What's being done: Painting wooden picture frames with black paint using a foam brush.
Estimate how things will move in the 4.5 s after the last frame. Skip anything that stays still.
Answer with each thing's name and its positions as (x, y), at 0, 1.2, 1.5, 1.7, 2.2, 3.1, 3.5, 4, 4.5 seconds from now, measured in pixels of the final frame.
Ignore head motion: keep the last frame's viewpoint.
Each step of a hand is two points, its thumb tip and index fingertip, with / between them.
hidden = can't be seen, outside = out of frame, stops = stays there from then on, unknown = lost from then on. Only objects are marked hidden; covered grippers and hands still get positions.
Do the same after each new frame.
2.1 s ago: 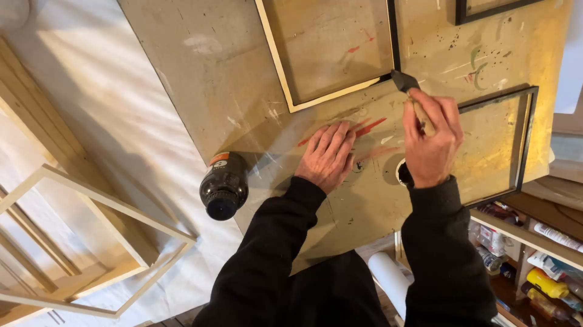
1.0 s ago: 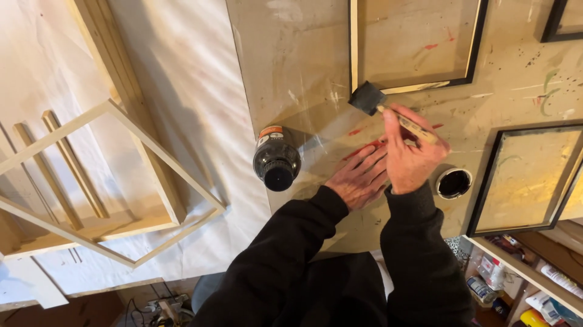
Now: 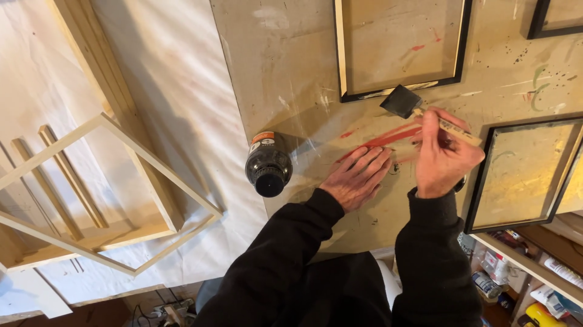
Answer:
black foam brush with wooden handle: (419, 112) (366, 119) (364, 119) (394, 114) (426, 115) (466, 108) (468, 106) (482, 105) (479, 104)
right hand: (431, 114)/(431, 109) (375, 120)/(378, 113) (371, 120)/(374, 112) (404, 116)/(404, 108) (438, 114)/(433, 109) (480, 106)/(463, 111) (483, 106)/(468, 110) (496, 104)/(483, 105) (494, 105)/(480, 110)

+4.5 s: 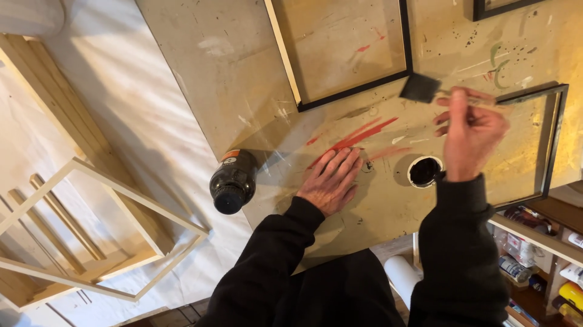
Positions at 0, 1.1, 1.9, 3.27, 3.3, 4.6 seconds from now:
black foam brush with wooden handle: (444, 93) (423, 97) (466, 193) (311, 85) (310, 86) (325, 28)
right hand: (458, 92)/(446, 98) (435, 97)/(423, 104) (468, 191)/(469, 188) (306, 96)/(310, 88) (304, 95)/(308, 86) (322, 30)/(328, 26)

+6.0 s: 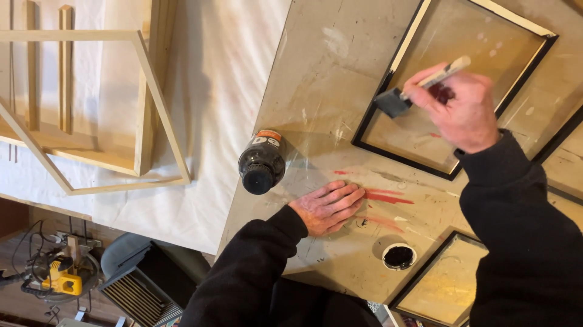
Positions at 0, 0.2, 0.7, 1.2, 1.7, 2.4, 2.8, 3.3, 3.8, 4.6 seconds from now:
black foam brush with wooden handle: (414, 89) (453, 38) (477, 17) (481, 33) (462, 21) outside outside outside outside outside
right hand: (413, 86)/(417, 84) (461, 40)/(458, 42) outside/(490, 5) (495, 16)/(490, 22) (485, 10)/(479, 15) outside outside outside outside outside

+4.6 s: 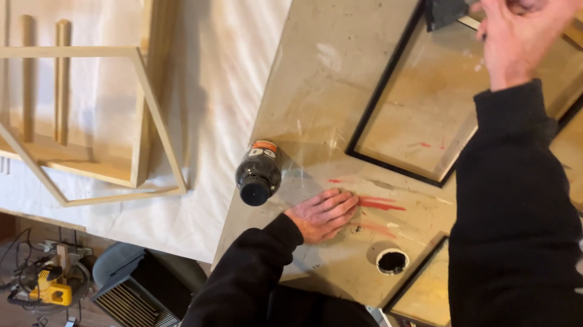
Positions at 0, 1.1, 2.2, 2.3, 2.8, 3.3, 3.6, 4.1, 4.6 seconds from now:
black foam brush with wooden handle: (454, 8) (453, 57) (398, 134) (384, 140) (365, 169) (483, 9) (457, 6) (467, 9) (500, 20)
right hand: outside/(497, 5) (444, 60)/(446, 56) (392, 146)/(398, 133) (377, 156)/(384, 148) (367, 189)/(366, 175) outside/(512, 10) outside/(485, 3) outside (513, 3)/(502, 16)

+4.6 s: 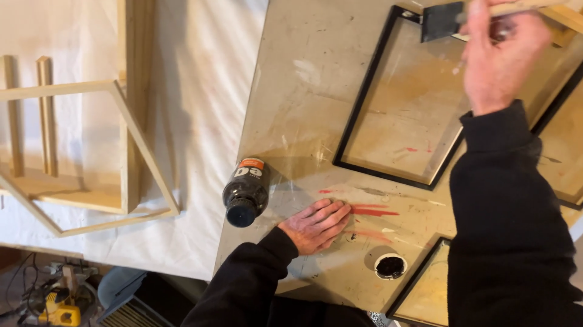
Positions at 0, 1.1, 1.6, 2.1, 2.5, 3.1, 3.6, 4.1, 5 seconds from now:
black foam brush with wooden handle: (465, 16) (444, 18) (406, 14) (481, 24) (474, 29) (433, 23) (434, 25) (417, 25) (455, 36)
right hand: outside/(466, 12) (461, 7)/(453, 20) outside/(449, 18) (511, 11)/(501, 17) (502, 16)/(489, 19) outside/(461, 13) (468, 4)/(462, 18) (450, 3)/(444, 22) (502, 28)/(496, 38)

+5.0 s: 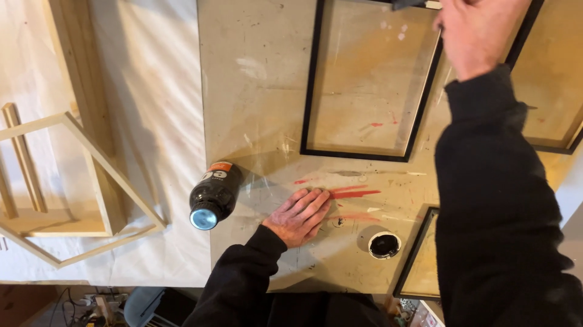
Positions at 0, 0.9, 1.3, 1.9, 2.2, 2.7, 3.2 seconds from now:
black foam brush with wooden handle: (408, 4) (448, 16) (438, 22) (454, 20) (409, 21) (422, 19) (403, 17)
right hand: outside outside outside outside (458, 8)/(448, 28) (469, 14)/(461, 38) (457, 8)/(441, 27)

